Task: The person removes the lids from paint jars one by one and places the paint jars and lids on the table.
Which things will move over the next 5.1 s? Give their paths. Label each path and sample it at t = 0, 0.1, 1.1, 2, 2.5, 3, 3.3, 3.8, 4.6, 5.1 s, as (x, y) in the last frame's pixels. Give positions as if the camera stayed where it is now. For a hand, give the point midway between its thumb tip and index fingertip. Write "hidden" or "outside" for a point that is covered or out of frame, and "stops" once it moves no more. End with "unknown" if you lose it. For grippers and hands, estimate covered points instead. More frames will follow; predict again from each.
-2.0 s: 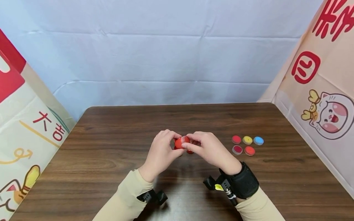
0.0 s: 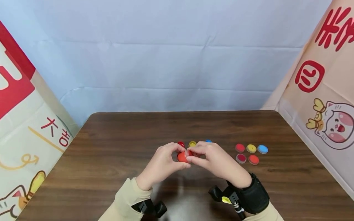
right hand: (190, 159) (190, 158) (192, 154) stops

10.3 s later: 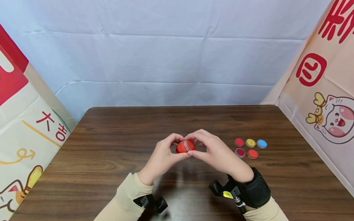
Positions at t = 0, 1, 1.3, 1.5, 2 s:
orange-red paint jar: (183, 147) (182, 147) (183, 147) (184, 148) (188, 155)
clear jar lid with orange-red paint: (189, 145) (189, 145) (190, 145) (191, 146) (194, 151)
left hand: (192, 148) (192, 149) (193, 149) (194, 149) (195, 155)
right hand: (190, 148) (192, 147) (192, 148) (193, 149) (196, 153)

